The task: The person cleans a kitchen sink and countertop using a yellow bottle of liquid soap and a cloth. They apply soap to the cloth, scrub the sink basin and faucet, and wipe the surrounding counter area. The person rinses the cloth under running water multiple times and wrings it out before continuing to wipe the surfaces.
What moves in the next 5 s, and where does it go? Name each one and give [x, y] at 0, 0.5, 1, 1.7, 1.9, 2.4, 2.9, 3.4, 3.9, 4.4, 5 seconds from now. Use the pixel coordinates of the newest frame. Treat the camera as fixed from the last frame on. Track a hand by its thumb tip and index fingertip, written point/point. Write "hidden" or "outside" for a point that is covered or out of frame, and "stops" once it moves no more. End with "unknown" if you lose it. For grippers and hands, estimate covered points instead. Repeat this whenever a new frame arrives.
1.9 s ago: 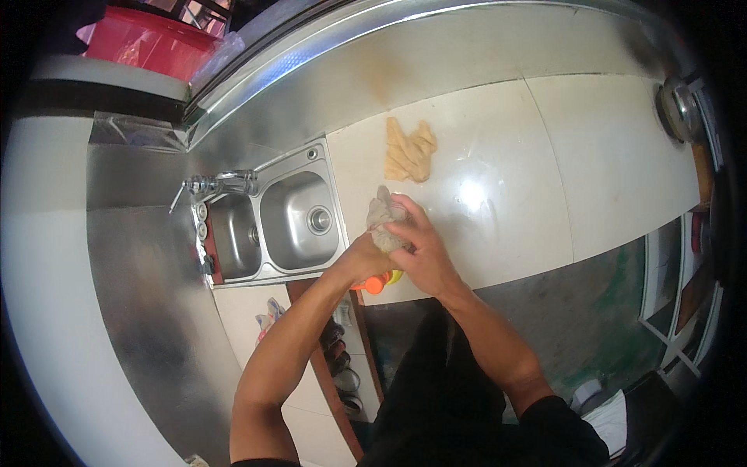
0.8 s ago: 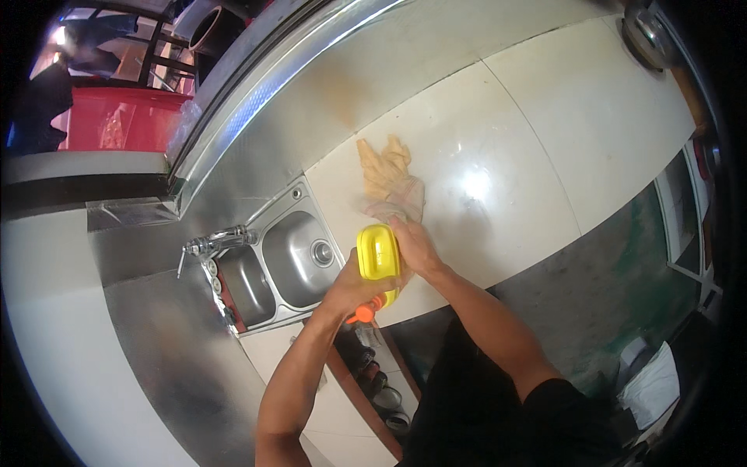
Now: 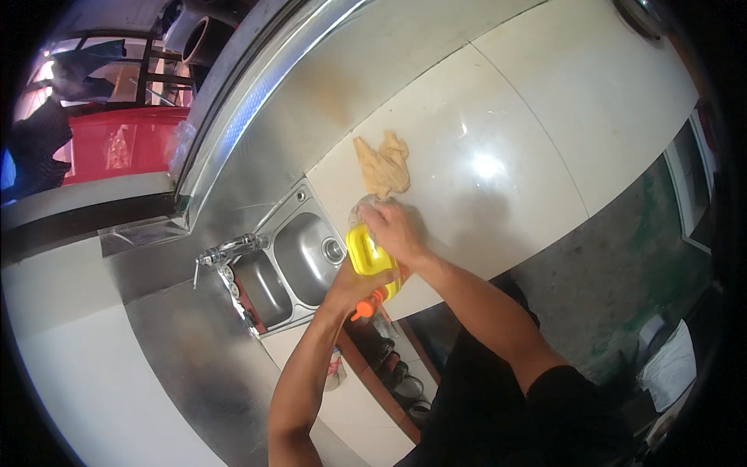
yellow soap bottle with orange pump: [372, 258] [365, 259] [358, 263] [369, 255] [372, 253] [365, 251] [380, 253] [402, 252] [400, 256] [400, 237] [418, 239]
gray-beige cloth with red stripes: [369, 212] [379, 214] [396, 228] [397, 214] [408, 296] [415, 247] [416, 211] [408, 236] [383, 231] [410, 254] [414, 254]
left hand: [396, 275]/[384, 248] [394, 276]/[385, 258] [385, 283]/[376, 262] [384, 280]/[374, 263] [376, 284]/[366, 268] [371, 284]/[359, 267] [379, 293]/[378, 237] [418, 285]/[377, 256] [413, 261]/[395, 244] [417, 257]/[399, 228] [419, 261]/[409, 230]
right hand: [365, 218]/[366, 222] [368, 225]/[356, 218] [375, 259]/[369, 244] [397, 238]/[393, 220] [394, 314]/[390, 297] [394, 278]/[396, 256] [415, 218]/[409, 223] [413, 275]/[408, 270] [399, 272]/[391, 264] [403, 256]/[395, 230] [395, 242]/[409, 237]

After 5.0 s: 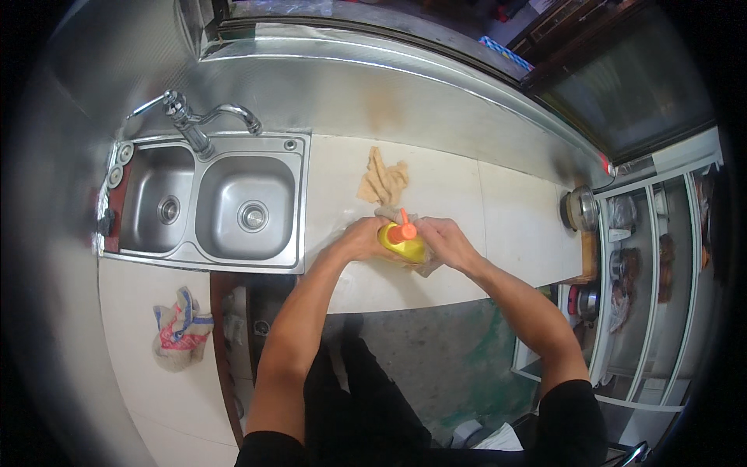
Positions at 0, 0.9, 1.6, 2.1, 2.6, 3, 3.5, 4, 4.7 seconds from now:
yellow soap bottle with orange pump: [403, 242] [387, 247] [390, 229] [380, 234] [384, 239] [383, 236] [388, 238] [394, 235] [394, 240]
gray-beige cloth with red stripes: [420, 245] [395, 265] [385, 266] [390, 244] [389, 272] [393, 254] [395, 238] [385, 277] [388, 280]
left hand: [398, 258]/[392, 233] [391, 261]/[373, 224] [403, 242]/[361, 220] [395, 233]/[373, 209] [393, 230]/[378, 207] [393, 231]/[378, 206] [401, 234]/[388, 208] stops
right hand: [419, 227]/[417, 233] [382, 263]/[375, 248] [370, 283]/[376, 257] [369, 272]/[380, 249] [369, 291]/[379, 266] [372, 269]/[383, 253] [389, 248]/[400, 237] [387, 248]/[382, 243] [388, 258]/[376, 254]

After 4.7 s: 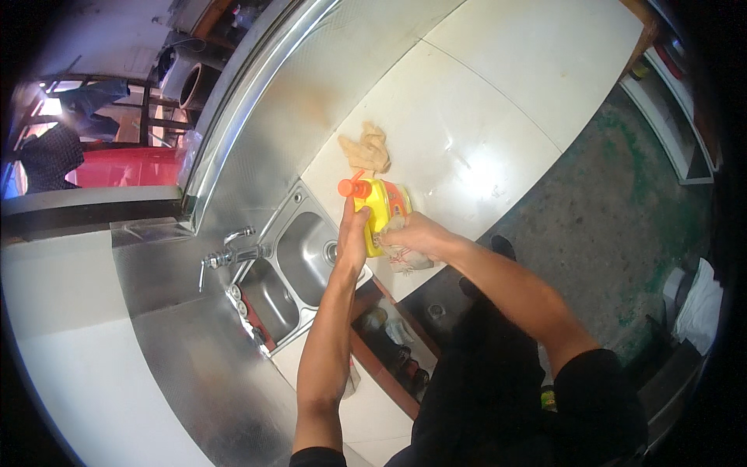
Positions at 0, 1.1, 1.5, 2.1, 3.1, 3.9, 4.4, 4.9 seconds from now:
gray-beige cloth with red stripes: [404, 246] [391, 221] [394, 245] [407, 250] [374, 223] [401, 243] [404, 235] [392, 225]
right hand: [378, 234]/[379, 233] [382, 200]/[386, 203] [381, 232]/[382, 233] [395, 239]/[394, 235] [379, 240]/[384, 238] [391, 252]/[390, 229] [391, 238]/[390, 212] [384, 237]/[384, 203]

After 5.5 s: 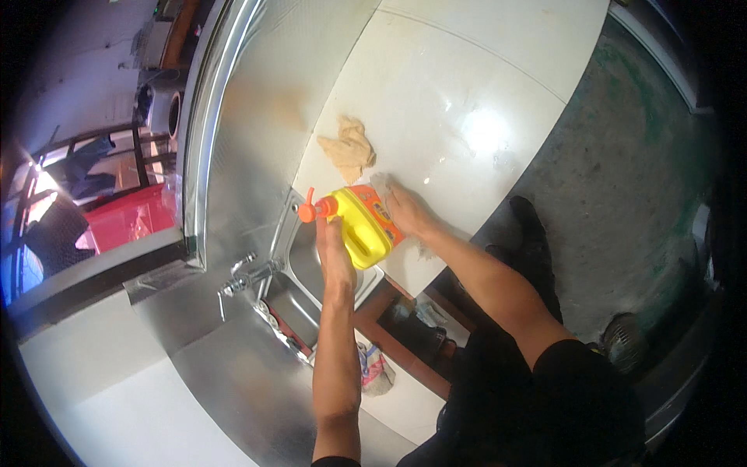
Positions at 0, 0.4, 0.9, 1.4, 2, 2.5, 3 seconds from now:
yellow soap bottle with orange pump: [363, 224] [354, 240] [367, 282] [390, 280] [398, 234] [377, 227] [382, 226]
gray-beige cloth with red stripes: [390, 196] [401, 211] [403, 232] [388, 229] [428, 215] [424, 223] [416, 225]
left hand: [336, 219]/[334, 200] [343, 242]/[332, 218] [352, 305]/[345, 282] [377, 313]/[360, 295] [381, 264]/[369, 253] [380, 205]/[362, 197] [380, 197]/[364, 191]
right hand: [384, 199]/[383, 184] [367, 215]/[356, 192] [357, 250]/[355, 246] [395, 223]/[383, 206] [411, 192]/[393, 175] [425, 213]/[402, 200] [417, 209]/[400, 199]

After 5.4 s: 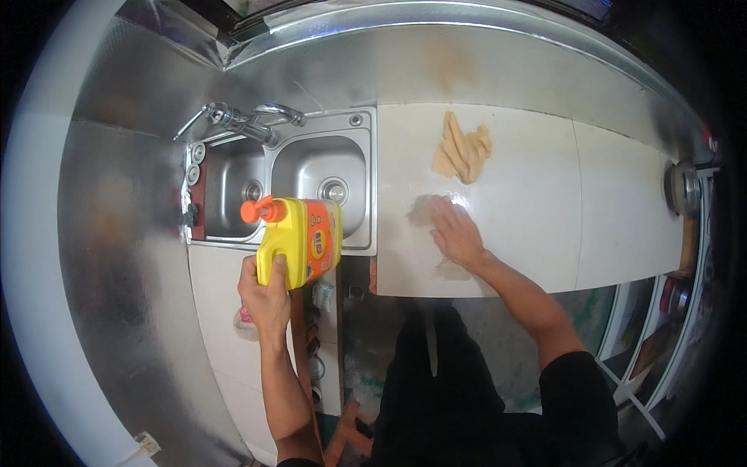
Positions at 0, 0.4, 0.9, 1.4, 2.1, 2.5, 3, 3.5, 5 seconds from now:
yellow soap bottle with orange pump: [301, 239] [367, 216] [412, 213] [439, 224] [439, 230] [443, 255] [436, 261] [441, 253] [448, 248]
gray-beige cloth with red stripes: [439, 228] [471, 231] [450, 207] [452, 190] [453, 207] [459, 227] [421, 220] [443, 243] [455, 223]
left hand: [279, 255]/[276, 260] [333, 229]/[330, 227] [392, 224]/[387, 218] [417, 251]/[415, 241] [431, 234]/[423, 201] [436, 221]/[437, 203] [433, 221]/[435, 209] [433, 218]/[438, 204] [437, 220]/[440, 202]
right hand: [432, 229]/[426, 210] [459, 230]/[450, 220] [439, 211]/[440, 192] [462, 186]/[445, 183] [466, 218]/[450, 212] [457, 242]/[460, 224] [431, 240]/[428, 231] [442, 257]/[440, 250] [449, 230]/[447, 219]

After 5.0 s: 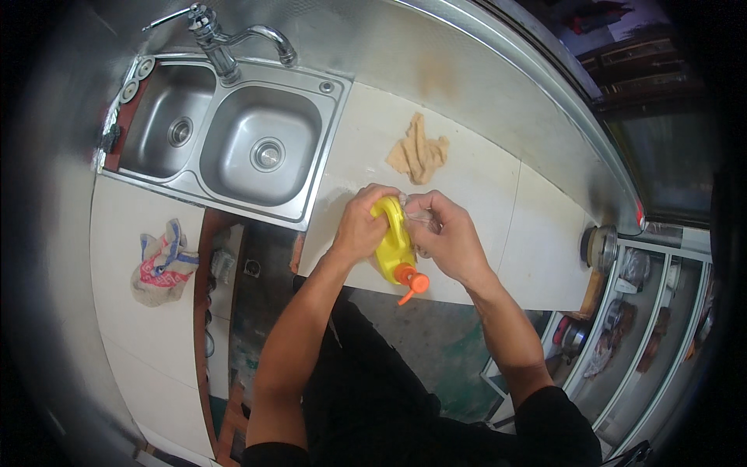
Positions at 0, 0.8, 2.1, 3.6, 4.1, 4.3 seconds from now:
gray-beige cloth with red stripes: [418, 218] [420, 222] [437, 229] [401, 190] [393, 191] [391, 194]
left hand: [389, 211]/[396, 195] [392, 209]/[395, 193] [397, 207]/[401, 191] [396, 199]/[396, 186] [391, 198]/[370, 159] [393, 199]/[370, 160]
right hand: [411, 223]/[410, 213] [402, 206]/[406, 200] [414, 213]/[421, 216] [410, 200]/[396, 182] [384, 183]/[386, 185] [394, 193]/[386, 189]

